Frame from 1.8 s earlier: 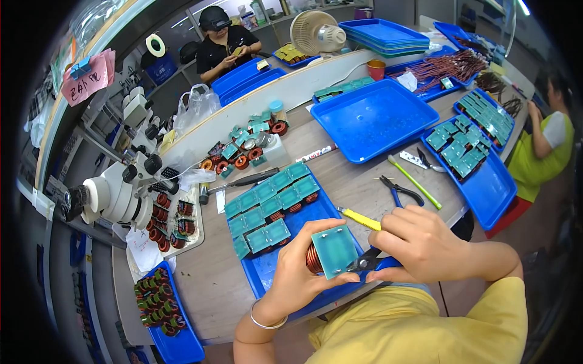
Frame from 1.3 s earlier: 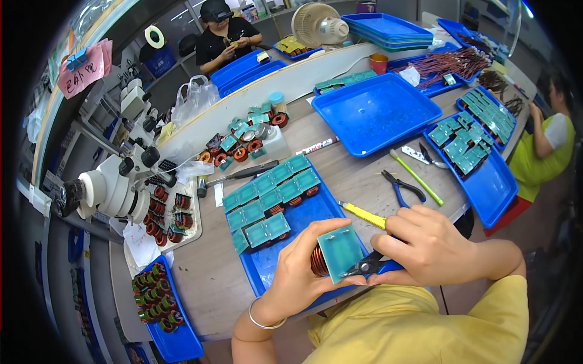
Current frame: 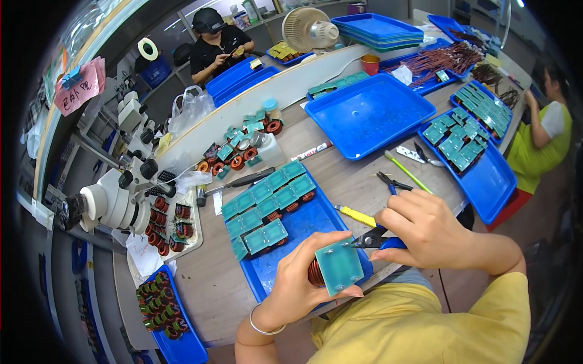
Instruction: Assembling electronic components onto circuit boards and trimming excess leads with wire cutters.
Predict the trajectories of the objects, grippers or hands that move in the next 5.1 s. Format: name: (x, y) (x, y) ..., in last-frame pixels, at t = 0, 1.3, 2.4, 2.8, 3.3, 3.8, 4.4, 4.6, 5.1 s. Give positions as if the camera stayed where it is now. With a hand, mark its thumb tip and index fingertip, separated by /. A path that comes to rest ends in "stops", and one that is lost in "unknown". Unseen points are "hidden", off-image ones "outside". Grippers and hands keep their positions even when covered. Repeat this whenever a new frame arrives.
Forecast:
green circuit board with copper coil: (338, 266) (347, 268) (348, 265) (370, 258) (420, 240) (495, 149) (499, 148) (494, 147) (494, 147)
green circuit board with copper coil: (302, 187) (302, 187) (302, 187) (302, 187) (302, 187) (302, 187) (302, 187) (306, 190) (306, 201)
blue-handled wire cutters: (378, 240) (370, 247) (369, 247) (389, 253) (417, 244) (425, 211) (429, 180) (430, 169) (382, 193)
left hand: (365, 300)/(344, 235) (370, 292)/(355, 236) (371, 289)/(354, 236) (380, 293)/(352, 212) (374, 281)/(363, 226) (306, 226)/(294, 198) (311, 208)/(303, 188) (310, 202)/(305, 185) (314, 223)/(295, 170)
right hand: (374, 260)/(386, 223) (365, 268)/(379, 231) (364, 264)/(381, 234) (370, 277)/(376, 236) (400, 262)/(404, 231) (489, 155)/(499, 144) (476, 157)/(482, 149) (424, 178)/(426, 174) (352, 224)/(349, 181)

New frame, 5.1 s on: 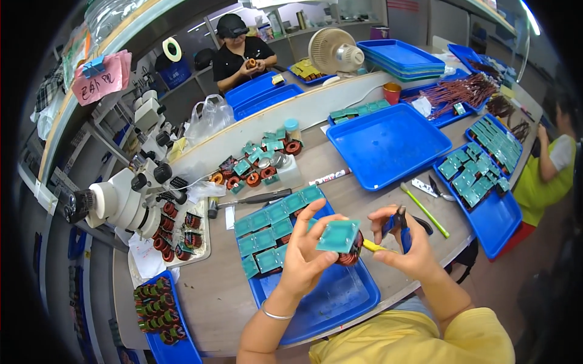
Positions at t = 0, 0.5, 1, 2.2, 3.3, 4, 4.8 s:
green circuit board with copper coil: (340, 238) (379, 269) (396, 276) (404, 285) (393, 279) (362, 284) (358, 282)
blue-handled wire cutters: (402, 228) (413, 243) (429, 239) (426, 273) (413, 278) (393, 294) (392, 292)
left hand: (338, 254)/(319, 199) (351, 282)/(353, 225) (362, 291)/(368, 251) (359, 308)/(369, 255) (371, 322)/(370, 251) (377, 314)/(360, 258) (373, 306)/(355, 257)
right hand: (371, 257)/(372, 215) (373, 300)/(376, 224) (392, 285)/(390, 228) (381, 308)/(400, 248) (371, 304)/(391, 251) (388, 316)/(404, 278) (390, 308)/(411, 282)

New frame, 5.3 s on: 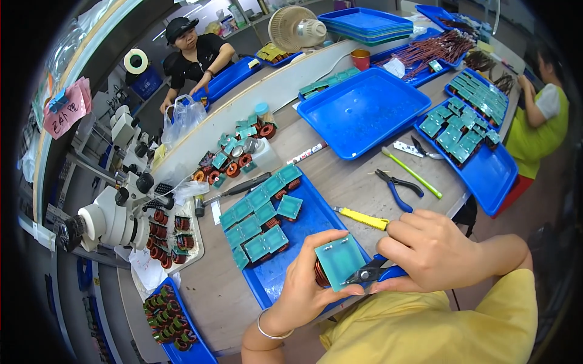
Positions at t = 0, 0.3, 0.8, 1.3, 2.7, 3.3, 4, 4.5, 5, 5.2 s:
green circuit board with copper coil: (341, 262) (342, 264) (346, 259) (351, 276) (401, 210) (492, 145) stops
green circuit board with copper coil: (290, 207) (290, 207) (290, 207) (290, 207) hidden (293, 202) (333, 232) (326, 285) (315, 296) (315, 298)
blue-handled wire cutters: (375, 271) (375, 274) (375, 265) (371, 252) (421, 205) (406, 203) (384, 200) (403, 234) (407, 241) (416, 248)
left hand: (368, 292)/(342, 233) (368, 301)/(340, 234) (371, 288)/(347, 236) (375, 300)/(354, 242) (331, 235)/(306, 195) (300, 212)/(292, 194) (347, 247)/(293, 179) (356, 291)/(277, 218) (355, 302)/(276, 233) (358, 304)/(269, 225)
right hand: (375, 291)/(396, 254) (377, 290)/(392, 254) (377, 283)/(390, 249) (369, 272)/(388, 236) (399, 226)/(406, 193) (491, 152)/(501, 140) (353, 242)/(364, 215) (363, 284)/(380, 253) (364, 292)/(386, 254) (364, 296)/(389, 258)

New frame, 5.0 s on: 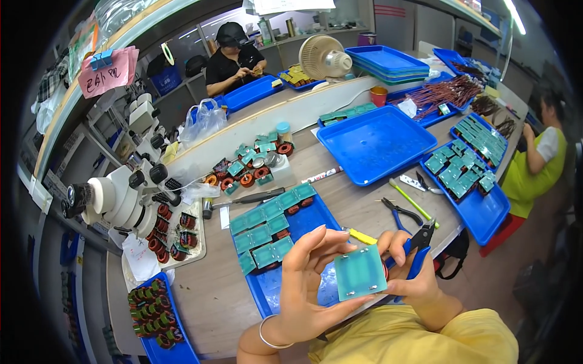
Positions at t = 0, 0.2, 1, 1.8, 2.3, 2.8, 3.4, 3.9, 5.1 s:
green circuit board with copper coil: (361, 273) (362, 275) (376, 243) (364, 225) (357, 227) (359, 225) (363, 238) (359, 242) (381, 270)
blue-handled wire cutters: (417, 248) (425, 254) (426, 269) (437, 232) (415, 225) (409, 250) (413, 242) (393, 268) (360, 269)
left hand: (371, 299)/(321, 226) (374, 301)/(314, 220) (366, 276)/(353, 232) (359, 249)/(347, 217) (368, 256)/(345, 214) (356, 251)/(358, 220) (354, 291)/(368, 244) (374, 292)/(356, 237) (372, 300)/(385, 282)
right hand: (379, 292)/(399, 260) (379, 295)/(402, 262) (368, 277)/(404, 263) (422, 251)/(410, 234) (426, 243)/(391, 209) (382, 279)/(378, 242) (396, 274)/(396, 237) (391, 296)/(394, 254) (374, 279)/(356, 262)

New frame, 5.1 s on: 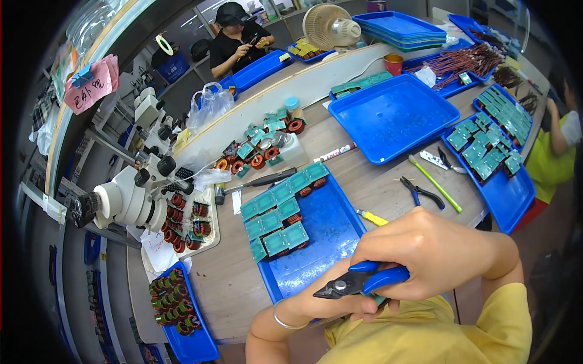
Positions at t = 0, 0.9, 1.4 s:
green circuit board with copper coil: (375, 296) (356, 254) (358, 267)
blue-handled wire cutters: (357, 281) (418, 209) (416, 206)
yellow utility knife: (375, 219) (376, 221) (416, 266)
left hand: (373, 310)/(394, 283) (374, 273)/(354, 236) (379, 288)/(366, 251)
right hand: (379, 285)/(358, 267) (379, 228)/(381, 216) (407, 277)/(382, 258)

